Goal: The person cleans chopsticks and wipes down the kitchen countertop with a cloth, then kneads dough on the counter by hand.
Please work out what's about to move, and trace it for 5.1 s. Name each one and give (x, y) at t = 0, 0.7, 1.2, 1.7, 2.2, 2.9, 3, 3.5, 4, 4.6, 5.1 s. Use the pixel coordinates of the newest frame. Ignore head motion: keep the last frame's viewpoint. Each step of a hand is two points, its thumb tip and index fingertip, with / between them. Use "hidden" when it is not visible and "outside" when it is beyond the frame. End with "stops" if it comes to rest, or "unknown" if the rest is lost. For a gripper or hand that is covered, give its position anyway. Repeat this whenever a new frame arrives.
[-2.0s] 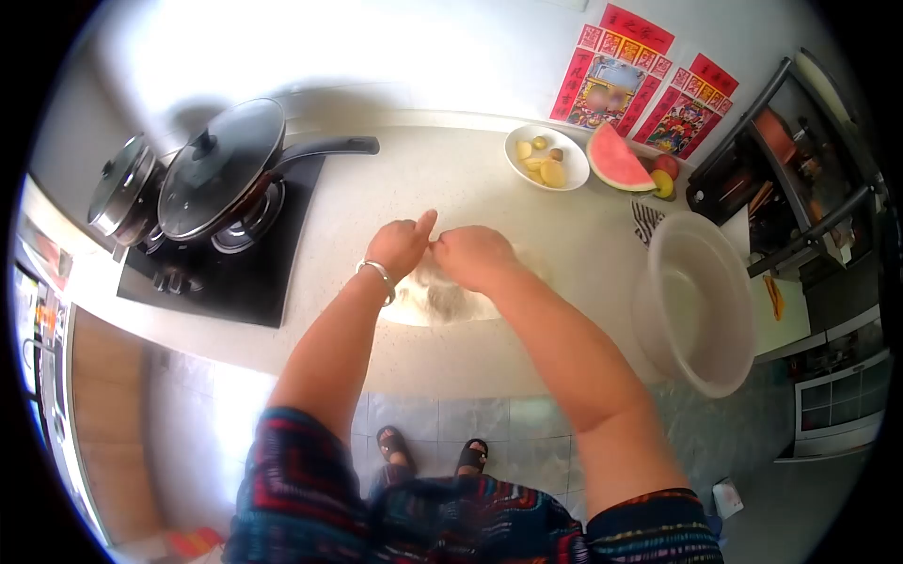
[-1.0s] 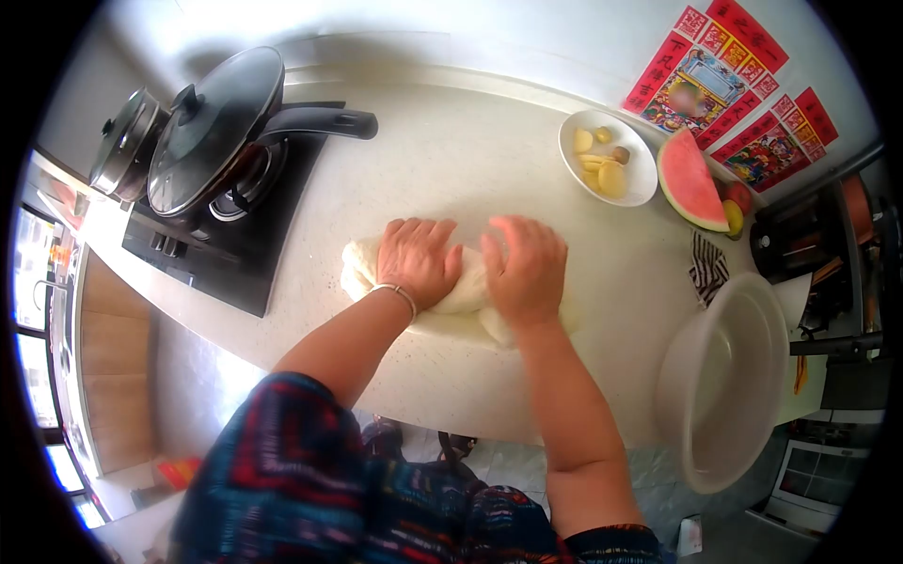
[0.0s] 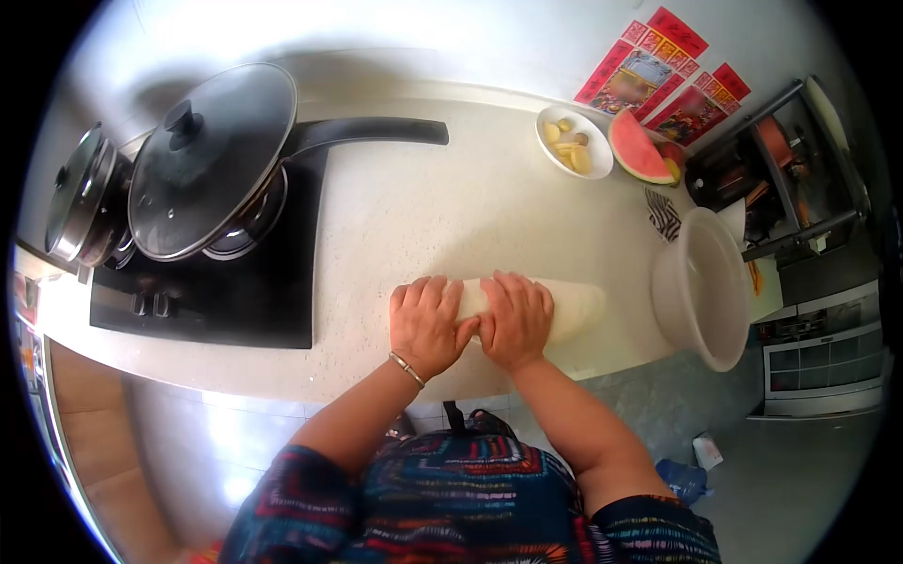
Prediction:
large lump of pale dough: (487, 307) (490, 242) (501, 290) (503, 267) (506, 233) (532, 291) (525, 275) (508, 227) (503, 304) (492, 254) (541, 352)
left hand: (474, 316)/(457, 280) (452, 180)/(435, 185) (467, 292)/(458, 266) (474, 252)/(464, 229) (460, 176)/(446, 188) (507, 321)/(492, 283) (497, 297)/(486, 255) (478, 204)/(464, 188) (476, 274)/(460, 269) (457, 195)/(440, 215) (526, 324)/(506, 322)
right hand: (487, 306)/(489, 284) (474, 172)/(479, 162) (542, 264)/(545, 258) (539, 250)/(542, 237) (518, 165)/(524, 163) (542, 340)/(562, 298) (536, 313)/(557, 270) (526, 206)/(535, 197) (525, 282)/(535, 258) (509, 187)/(521, 172) (553, 405)/(567, 367)

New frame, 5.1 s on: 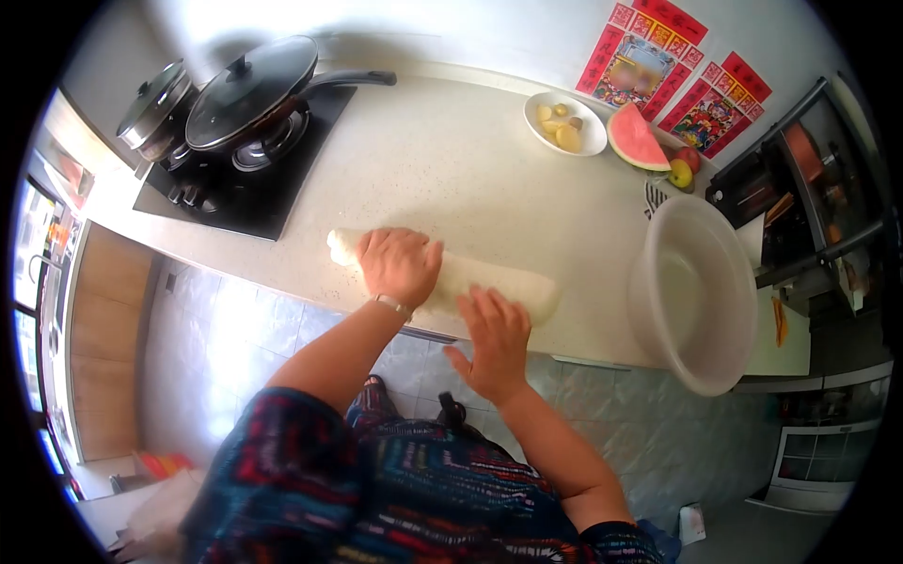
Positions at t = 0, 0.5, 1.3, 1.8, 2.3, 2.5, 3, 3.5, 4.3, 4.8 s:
large lump of pale dough: (446, 278) (446, 237) (434, 228) (409, 252) (442, 217) (455, 217) (445, 254) (459, 247) (458, 217) (444, 265)
left hand: (434, 244)/(424, 246) (426, 210)/(421, 200) (441, 193)/(421, 206) (386, 238)/(382, 226) (411, 162)/(402, 180) (412, 153)/(401, 170) (441, 187)/(420, 201) (454, 243)/(451, 213) (459, 171)/(440, 176) (383, 233)/(379, 217)
right hand: (451, 344)/(466, 298) (455, 233)/(469, 210) (469, 193)/(478, 207) (416, 255)/(428, 233) (448, 176)/(459, 168) (452, 159)/(466, 149) (473, 218)/(478, 222) (463, 270)/(483, 235) (493, 189)/(501, 191) (457, 328)/(465, 290)

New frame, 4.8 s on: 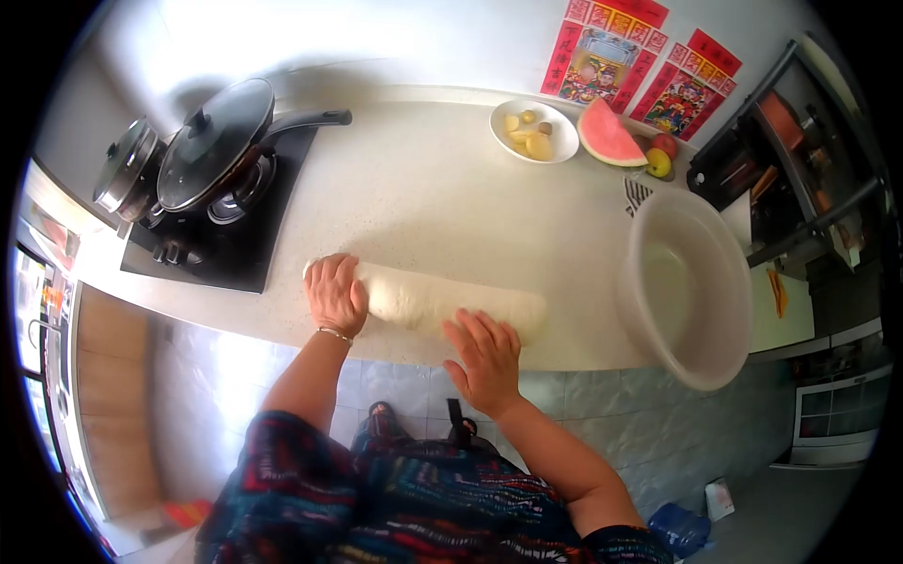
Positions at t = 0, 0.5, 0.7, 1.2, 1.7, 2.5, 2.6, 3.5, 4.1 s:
large lump of pale dough: (426, 302) (420, 239) (421, 227) (401, 251) (393, 247) (428, 226) (415, 240) (413, 266) (372, 277)
left hand: (361, 278)/(355, 261) (369, 202)/(365, 206) (374, 180)/(367, 191) (377, 231)/(363, 234) (310, 217)/(325, 231) (314, 211)/(334, 213) (297, 228)/(314, 236) (402, 266)/(388, 243) (348, 215)/(365, 203)
right hand: (448, 362)/(450, 325) (461, 193)/(471, 188) (464, 172)/(472, 177) (453, 216)/(463, 231) (404, 232)/(407, 217) (417, 174)/(432, 183) (402, 197)/(419, 215) (526, 230)/(530, 217) (408, 204)/(395, 188)

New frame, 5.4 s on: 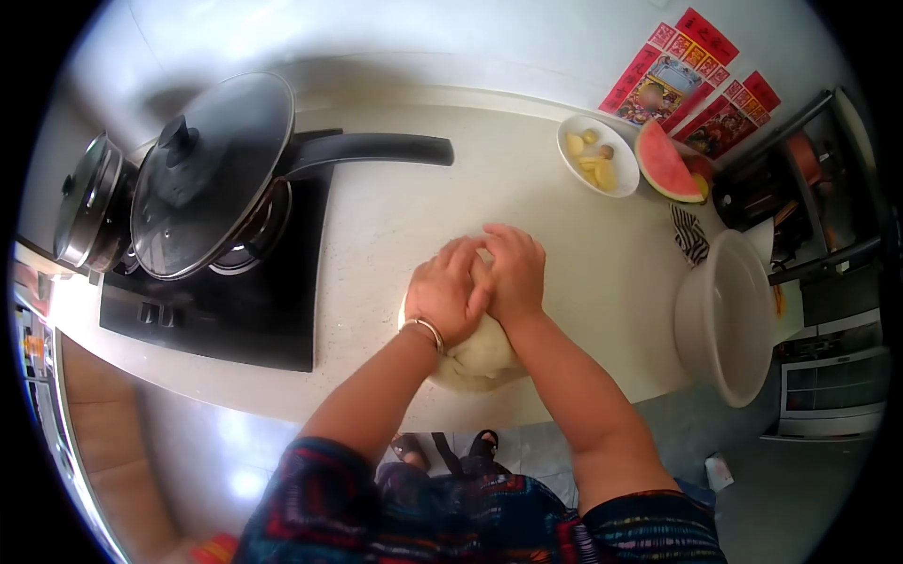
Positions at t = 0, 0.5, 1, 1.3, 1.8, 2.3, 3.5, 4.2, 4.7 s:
large lump of pale dough: (470, 327) (494, 370) (517, 395) (517, 345) (481, 286) (496, 307) (506, 297) (531, 372) (543, 349)
left hand: (490, 284)/(478, 238) (512, 303)/(487, 288) (549, 412)/(533, 376) (521, 333)/(513, 294) (493, 224)/(473, 228) (511, 254)/(468, 262) (519, 222)/(507, 233) (560, 329)/(541, 326) (544, 355)/(533, 320)
right hand: (472, 251)/(479, 246) (519, 305)/(509, 292) (556, 402)/(554, 367) (588, 309)/(561, 292) (525, 349)/(492, 343) (522, 313)/(504, 304) (514, 229)/(513, 234) (561, 340)/(557, 341) (552, 356)/(552, 331)

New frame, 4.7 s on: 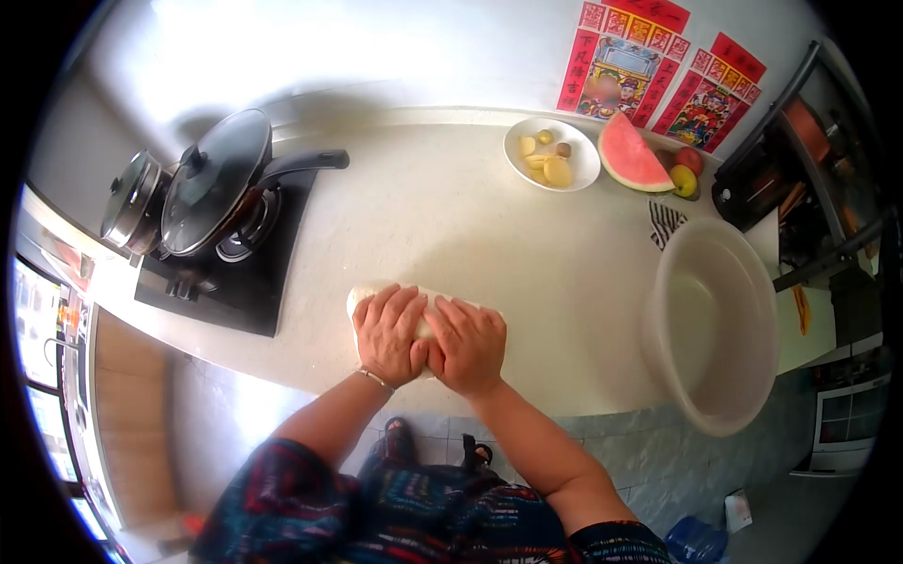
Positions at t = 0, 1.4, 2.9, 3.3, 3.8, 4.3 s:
large lump of pale dough: (426, 327) (388, 333) (420, 331) (417, 279) (423, 244) (420, 296)
left hand: (430, 334)/(422, 300) (389, 364)/(385, 310) (420, 376)/(404, 333) (417, 309)/(405, 264) (422, 204)/(417, 221) (424, 249)/(416, 247)
right hand: (432, 334)/(432, 309) (382, 336)/(393, 314) (419, 387)/(420, 358) (405, 318)/(420, 280) (427, 209)/(440, 213) (429, 254)/(438, 238)

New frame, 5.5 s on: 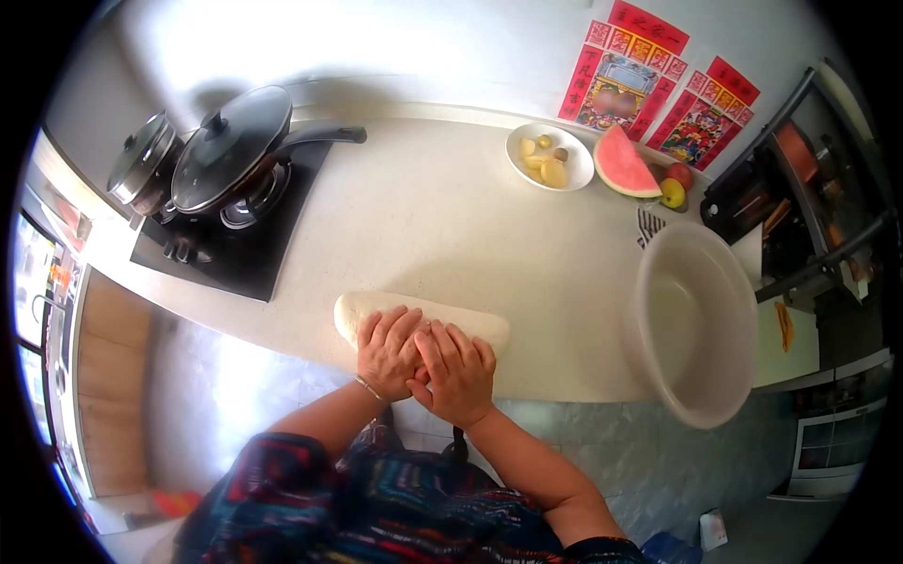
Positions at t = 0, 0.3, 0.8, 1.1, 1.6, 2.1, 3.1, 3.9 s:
large lump of pale dough: (422, 330) (428, 289) (430, 252) (420, 275) (387, 299) (418, 255) (420, 320) (427, 235)
left hand: (432, 358)/(426, 325) (431, 281)/(430, 260) (441, 203)/(434, 216) (434, 236)/(421, 244) (381, 317)/(377, 279) (415, 209)/(410, 225) (407, 347)/(393, 306) (417, 186)/(413, 186)
right hand: (411, 372)/(422, 332) (414, 283)/(430, 249) (448, 192)/(456, 204) (448, 228)/(454, 242) (375, 299)/(387, 284) (414, 207)/(424, 204) (417, 363)/(421, 330) (443, 179)/(456, 185)

